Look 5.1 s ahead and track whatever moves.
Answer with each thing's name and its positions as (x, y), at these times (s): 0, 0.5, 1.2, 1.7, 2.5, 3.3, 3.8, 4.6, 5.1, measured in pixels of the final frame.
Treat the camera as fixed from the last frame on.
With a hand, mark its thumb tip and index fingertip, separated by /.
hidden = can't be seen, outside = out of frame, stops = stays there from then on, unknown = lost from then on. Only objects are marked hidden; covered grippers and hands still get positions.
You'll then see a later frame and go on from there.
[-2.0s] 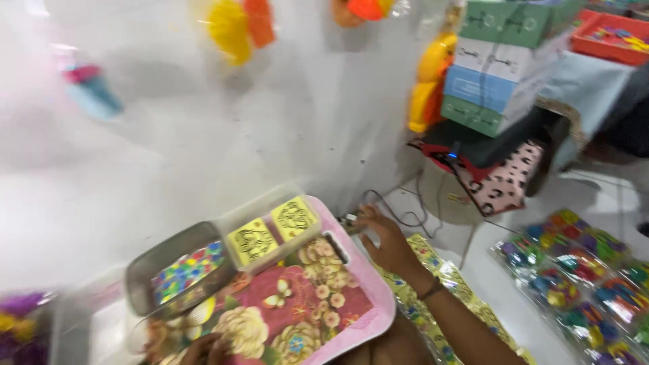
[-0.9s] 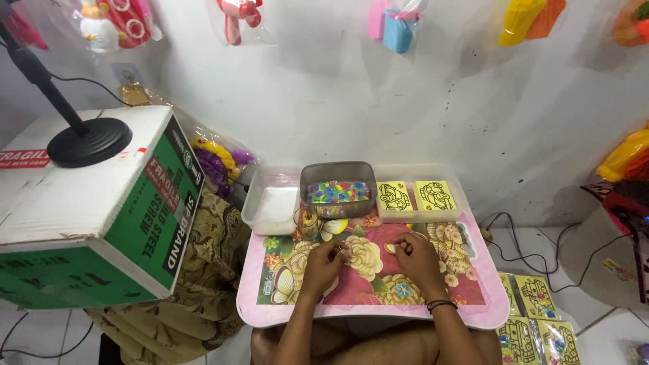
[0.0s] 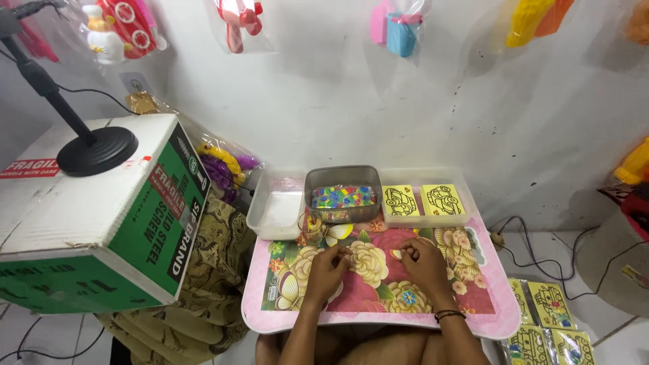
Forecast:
clear plastic bag: hidden hidden hidden (286, 202) (333, 166) (391, 254) (379, 251) stops
left hand: (349, 259)/(354, 257) (347, 259)/(350, 259) (292, 190)/(290, 192) (289, 216)/(280, 209) (340, 170)/(334, 176) (380, 257)/(376, 255) (357, 244)/(351, 228) (350, 251)/(340, 226) (348, 248)/(355, 251)
right hand: (404, 255)/(401, 251) (403, 252)/(402, 252) (403, 253)/(403, 253) (403, 255)/(402, 255) (400, 253)/(401, 252) (395, 253)/(393, 245) (412, 243)/(408, 237) (411, 245)/(408, 239) (406, 247)/(402, 240)

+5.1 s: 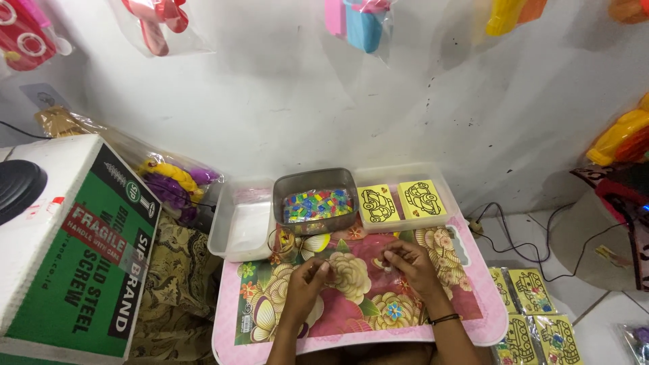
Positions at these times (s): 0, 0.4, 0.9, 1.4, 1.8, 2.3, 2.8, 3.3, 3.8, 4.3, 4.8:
clear plastic bag: (359, 268) (350, 271) (350, 272) (348, 276) (352, 276) (354, 273) (356, 273) (355, 267) (353, 267) (359, 263) (358, 266)
left hand: (325, 267)/(334, 269) (324, 264)/(328, 273) (320, 261)/(325, 274) (324, 265)/(329, 277) (334, 273)/(338, 270) (331, 271)/(335, 278) (331, 270)/(333, 282) (326, 265)/(331, 275) stops
right hand: (388, 257)/(384, 249) (376, 273)/(374, 259) (382, 259)/(385, 256) (374, 278)/(363, 269) (379, 271)/(366, 267) (380, 273)/(367, 257) (381, 272)/(372, 273) (391, 252)/(379, 258) (431, 208)/(426, 209) (415, 203)/(423, 195) (408, 198)/(418, 202)

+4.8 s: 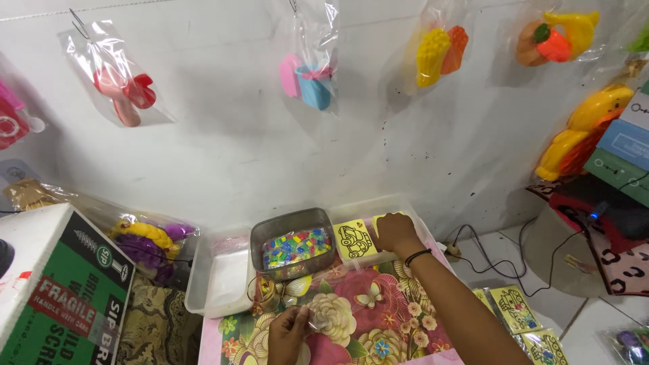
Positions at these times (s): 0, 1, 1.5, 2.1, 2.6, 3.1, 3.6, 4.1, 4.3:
yellow car picture card: (381, 225) (381, 230) (377, 235) (382, 275) (375, 285) (368, 300) (371, 300) (363, 310) (356, 311)
left hand: (304, 311)/(312, 319) (304, 310)/(313, 315) (297, 308)/(306, 315) (297, 309)/(307, 316) (298, 311)/(306, 316) (304, 313)/(310, 323) (303, 312)/(311, 319) (317, 321)/(322, 324) (318, 321)/(324, 326)
right hand: (376, 234)/(387, 236) (392, 238)/(391, 226) (399, 236)/(386, 229) (392, 284)/(403, 255) (390, 282)/(393, 257) (380, 292)/(381, 262) (383, 292)/(384, 261) (367, 305)/(368, 273) (372, 303)/(373, 269)

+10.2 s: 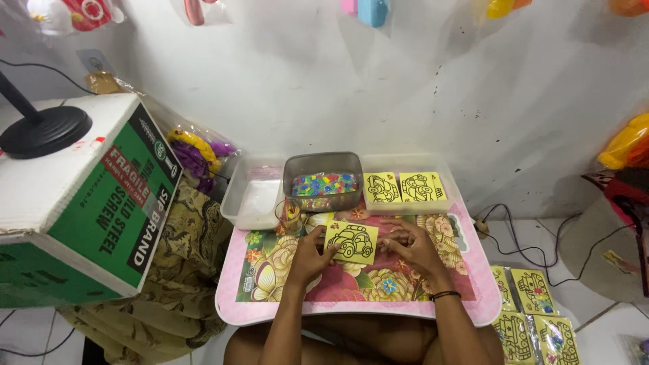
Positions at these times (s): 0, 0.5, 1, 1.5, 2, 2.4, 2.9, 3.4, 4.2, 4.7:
clear plastic bag: (357, 242) (356, 243) (355, 243) (356, 243) (355, 241) (355, 242) (354, 244) (355, 243) (352, 235) (341, 231)
yellow car picture card: (351, 242) (350, 242) (349, 243) (349, 242) (347, 241) (348, 242) (347, 244) (347, 245) (344, 237) (334, 234)
left hand: (339, 247)/(337, 237) (338, 246)/(335, 234) (338, 247)/(335, 236) (339, 247)/(336, 236) (338, 247)/(334, 234) (336, 245)/(331, 233) (338, 245)/(338, 242) (334, 246)/(336, 238) (330, 236)/(329, 242) (319, 238)/(322, 231)
right hand: (388, 242)/(383, 221) (386, 242)/(382, 221) (387, 244)/(382, 224) (387, 244)/(381, 224) (386, 244)/(380, 219) (386, 244)/(386, 211) (387, 244)/(385, 212) (386, 245)/(383, 213) (391, 237)/(390, 210) (404, 219)/(407, 204)

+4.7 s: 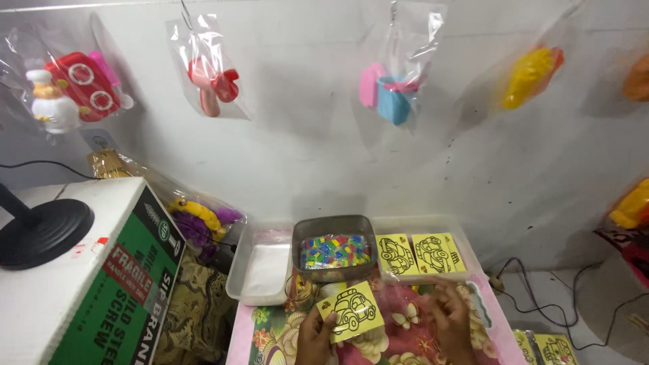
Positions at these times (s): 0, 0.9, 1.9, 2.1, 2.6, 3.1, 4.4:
clear plastic bag: (357, 307) (357, 319) (360, 315) (359, 315) (359, 320) (362, 323) (362, 334)
yellow car picture card: (350, 311) (355, 319) (352, 317) (351, 317) (350, 322) (353, 325) (358, 335)
small packet of multicolored pieces: hidden hidden (415, 274) (423, 297) (402, 304) (372, 308) (351, 320)
left hand: (335, 317)/(336, 306) (339, 317)/(344, 310) (336, 317)/(340, 312) (335, 317)/(340, 312) (333, 321)/(339, 315) (336, 326)/(342, 317) (341, 327)/(346, 335)
right hand: (425, 298)/(427, 280) (324, 248)/(315, 240) (427, 280)/(431, 262) (432, 303)/(433, 289) (412, 308)/(411, 292) (378, 310)/(395, 302) (364, 324)/(366, 315)

